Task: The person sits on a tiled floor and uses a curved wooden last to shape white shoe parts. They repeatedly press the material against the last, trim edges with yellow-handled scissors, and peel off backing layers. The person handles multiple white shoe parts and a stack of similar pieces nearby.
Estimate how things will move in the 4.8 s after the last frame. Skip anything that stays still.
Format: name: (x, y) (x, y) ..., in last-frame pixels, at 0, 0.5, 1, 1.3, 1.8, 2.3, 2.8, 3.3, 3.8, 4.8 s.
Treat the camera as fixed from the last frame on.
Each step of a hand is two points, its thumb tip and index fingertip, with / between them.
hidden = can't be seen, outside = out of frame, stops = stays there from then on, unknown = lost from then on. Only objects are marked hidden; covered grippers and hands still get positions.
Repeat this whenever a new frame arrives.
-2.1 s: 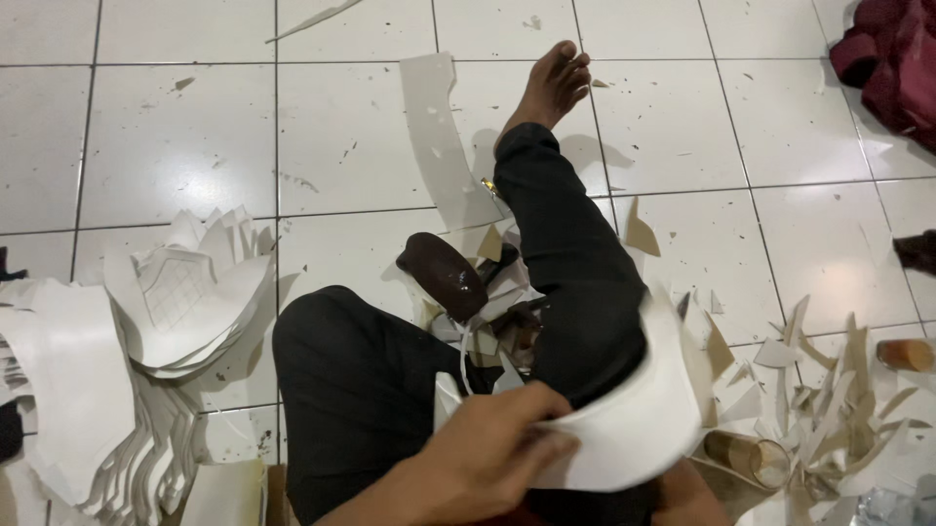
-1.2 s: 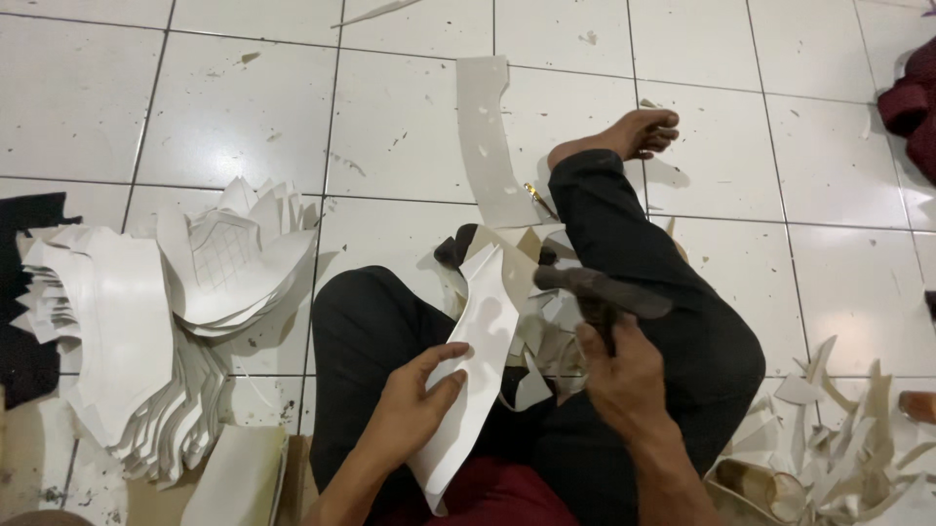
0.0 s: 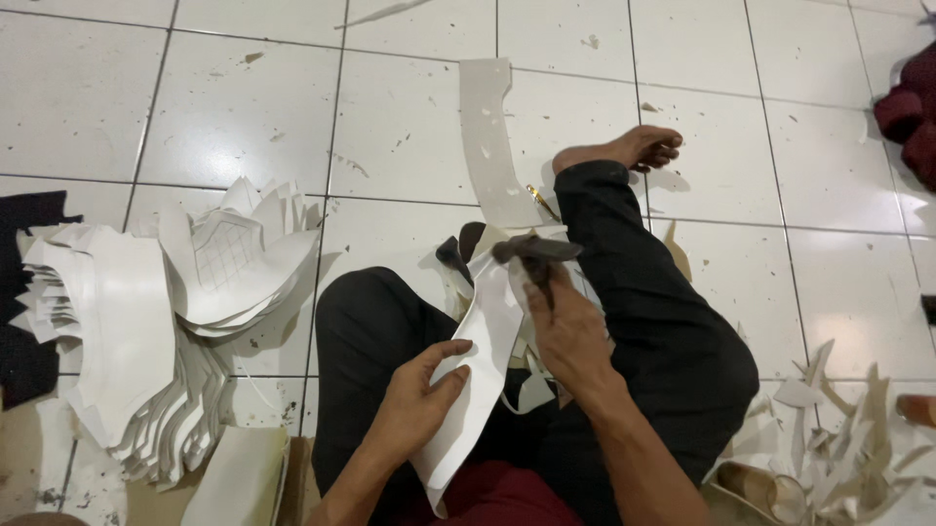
white shoe part with tan backing: (477, 358) (464, 266) (443, 217) (443, 217) (439, 212) (437, 205) (457, 241) (555, 326) (597, 378) (605, 385)
cobbler's hammer: (537, 260) (599, 275) (558, 313) (522, 300) (529, 316) (542, 318) (595, 318) (572, 323) (551, 329) (551, 329)
left hand: (464, 378)/(472, 357) (478, 319)/(459, 275) (465, 246)/(452, 226) (458, 247)/(444, 228) (443, 240)/(429, 222) (439, 239)/(424, 221) (439, 252)/(404, 230) (535, 347)/(551, 326) (565, 442)/(542, 443) (613, 374)/(583, 388)
right hand: (531, 295)/(535, 274) (588, 302)/(597, 285) (549, 341)/(555, 311) (518, 342)/(527, 314) (530, 344)/(533, 310) (537, 354)/(534, 333) (586, 333)/(572, 341) (606, 340)/(579, 329) (631, 349)/(623, 327) (629, 335)/(621, 330)

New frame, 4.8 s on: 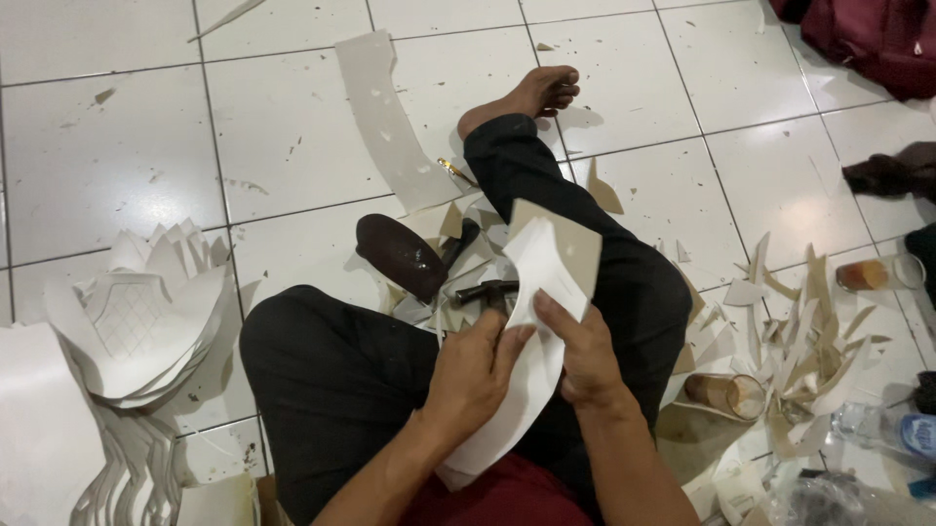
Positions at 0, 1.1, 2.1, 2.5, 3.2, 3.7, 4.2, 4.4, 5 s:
white shoe part with tan backing: (526, 351) (646, 365) (625, 358) (609, 383) (432, 305) (300, 303) (317, 271) (342, 267) (362, 275)
yellow-handled scissors: hidden hidden (679, 273) (679, 273) (679, 273) (601, 330) (512, 395) (499, 395) (506, 389)
left hand: (528, 339)/(507, 359) (556, 364)/(540, 350) (597, 317)/(578, 264) (606, 368)/(597, 324) (398, 375)/(398, 374) (269, 337)/(276, 312) (372, 307)/(371, 294) (396, 311)/(387, 276) (419, 318)/(412, 285)
right hand: (538, 295)/(534, 290) (730, 350)/(739, 336) (700, 272)/(655, 246) (633, 345)/(634, 331) (635, 329)/(645, 311) (526, 93)/(554, 64) (524, 130)/(554, 116) (539, 117)/(559, 119) (540, 119)/(561, 118)

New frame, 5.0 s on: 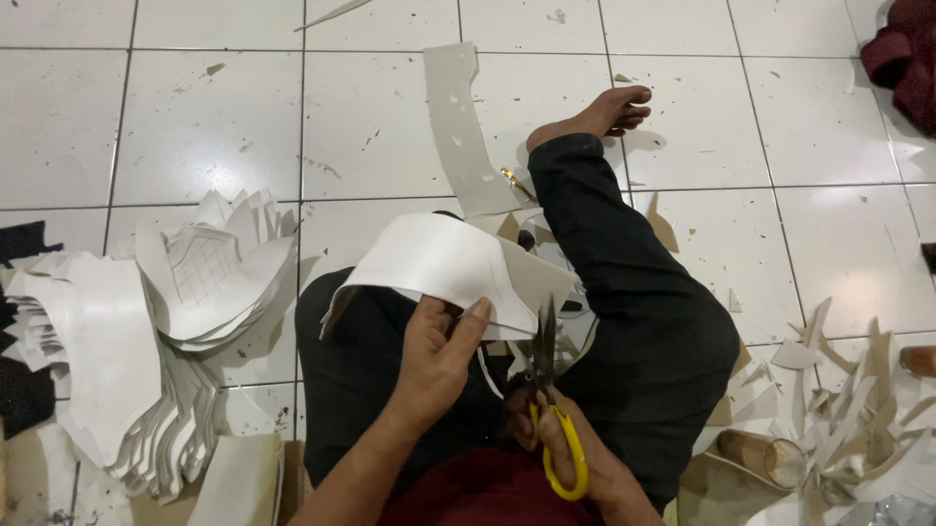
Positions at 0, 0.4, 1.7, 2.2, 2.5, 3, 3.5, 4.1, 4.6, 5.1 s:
white shoe part with tan backing: (439, 266) (456, 271) (474, 278) (451, 306) (422, 325) (391, 297) (453, 310) (450, 335) (456, 345) (499, 372)
yellow-handled scissors: (551, 402) (546, 407) (575, 374) (541, 396) (529, 413) (519, 416) (531, 409) (537, 411) (543, 413) (555, 429)
left hand: (486, 315)/(482, 284) (488, 330)/(494, 301) (512, 341)/(501, 299) (450, 298)/(451, 282) (360, 255)/(364, 251) (433, 306)/(428, 302) (480, 327)/(489, 318) (474, 354)/(471, 279) (482, 355)/(478, 279) (506, 333)/(503, 311)

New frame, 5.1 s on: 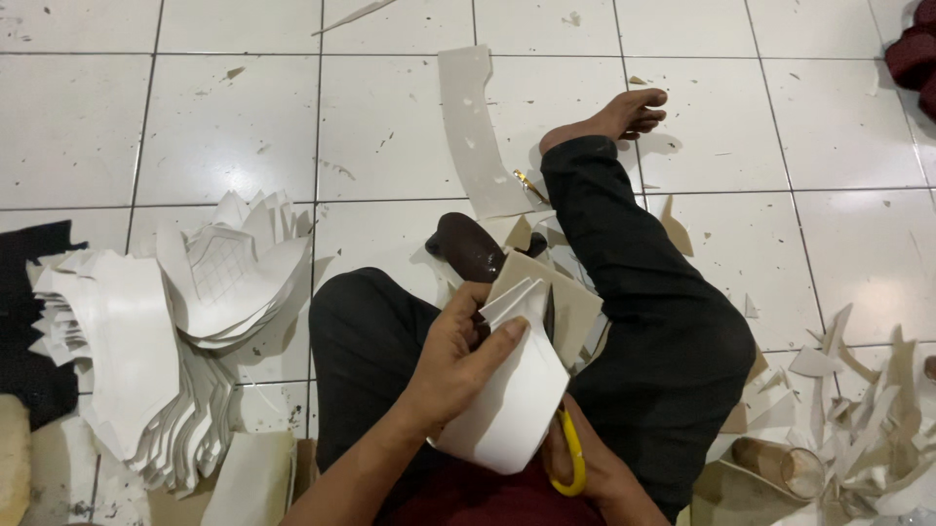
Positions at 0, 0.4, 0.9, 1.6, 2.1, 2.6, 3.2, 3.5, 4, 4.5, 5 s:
white shoe part with tan backing: (515, 373) (530, 380) (490, 382) (486, 377) (588, 383) (342, 388) (107, 340) (83, 333) hidden hidden hidden
yellow-handled scissors: (569, 431) (562, 458) (567, 408) (576, 392) (701, 338) (676, 308) (713, 372) (736, 410) hidden hidden hidden
left hand: (521, 334)/(519, 312) (529, 333)/(522, 314) (518, 349)/(531, 314) (517, 344)/(523, 323) (562, 417)/(542, 391) (360, 385)/(350, 384) (119, 378)/(86, 369) (181, 349)/(152, 331) (389, 303)/(376, 290) (263, 305)/(235, 308) (207, 320)/(205, 351)
right hand: (627, 153)/(653, 150) (632, 154)/(657, 151) (628, 155)/(654, 148) (628, 153)/(655, 149) (604, 160)/(639, 147) (696, 304)/(677, 343) (598, 183)/(624, 151) (576, 171)/(623, 151) (604, 160)/(622, 157) (598, 182)/(623, 147) (601, 183)/(626, 147)

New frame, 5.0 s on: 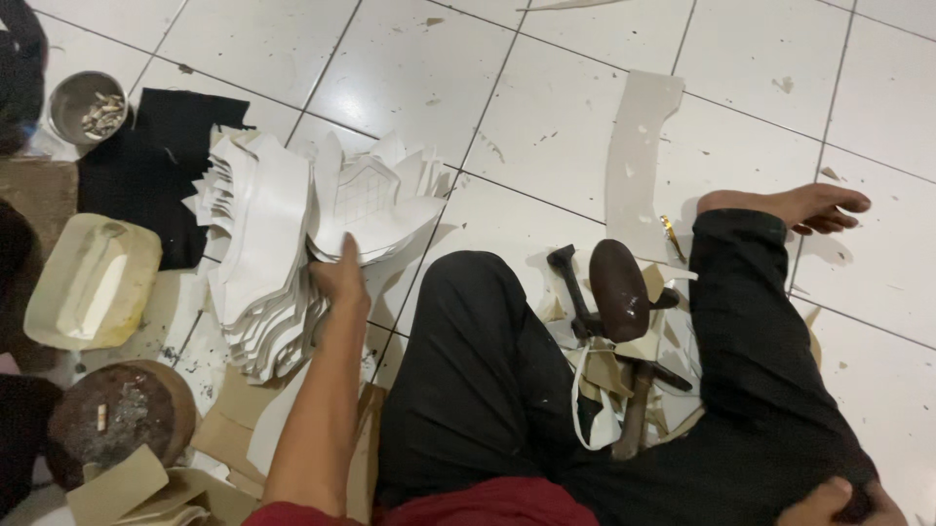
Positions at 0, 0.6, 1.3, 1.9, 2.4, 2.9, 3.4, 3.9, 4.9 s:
stack of pointed white shoe vamps: (373, 202) (386, 147) (431, 120) stops
stack of long white shoe parts: (266, 248) (266, 248) (264, 245) (302, 206) (323, 182) (330, 174) stops
white shoe part with tan backing: (636, 161) (636, 161) (636, 161) (636, 161) (636, 161) (636, 161) (636, 161) (626, 150) (627, 137)
left hand: (347, 242)/(329, 267) (399, 192)/(372, 214) (250, 227)/(222, 248) (299, 203)/(297, 221) (323, 178)/(294, 202) (344, 161)/(285, 132) (600, 217)/(614, 206) (631, 210)/(653, 203) (643, 143)/(606, 150)
right hand: (782, 268)/(829, 243) (769, 258)/(830, 242) (754, 247)/(820, 244) (748, 242)/(810, 246) (743, 241)/(810, 244) (753, 241)/(823, 238) (793, 384)/(824, 403) (795, 352)/(815, 376) (794, 358)/(814, 382)

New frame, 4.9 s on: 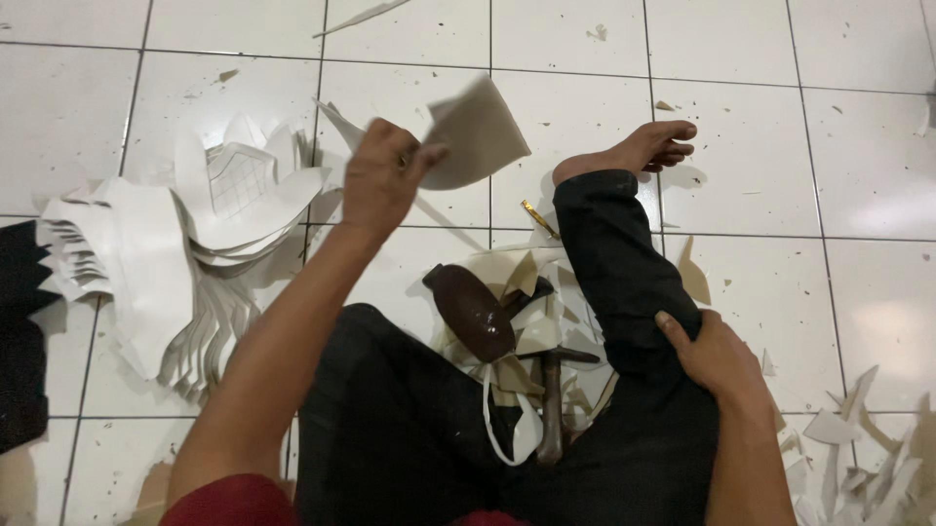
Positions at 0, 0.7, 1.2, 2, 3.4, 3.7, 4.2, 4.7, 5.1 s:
cobbler's hammer: (551, 380) (551, 380) (551, 380) (566, 367) (526, 360) (524, 359) (520, 357) (520, 355) (512, 356)
white shoe part with tan backing: (446, 149) (347, 433) (337, 435) (434, 409) (387, 421) (384, 419) stops
dark brown shoe last: (472, 311) (471, 314) (480, 342) (463, 325) stops
left hand: (443, 163)/(412, 180) (328, 468)/(305, 441) (322, 457)/(305, 418) (443, 405)/(455, 368) (471, 376)/(473, 352) (475, 373)/(482, 361) (476, 372)/(477, 368) stops
right hand: (662, 319)/(694, 329) (476, 333)/(473, 319) (506, 357)/(497, 337) (554, 417)/(572, 388) (511, 410)/(531, 370) (513, 408)/(531, 369) (515, 403)/(529, 381) (511, 395)/(519, 383) (505, 399)/(516, 378)

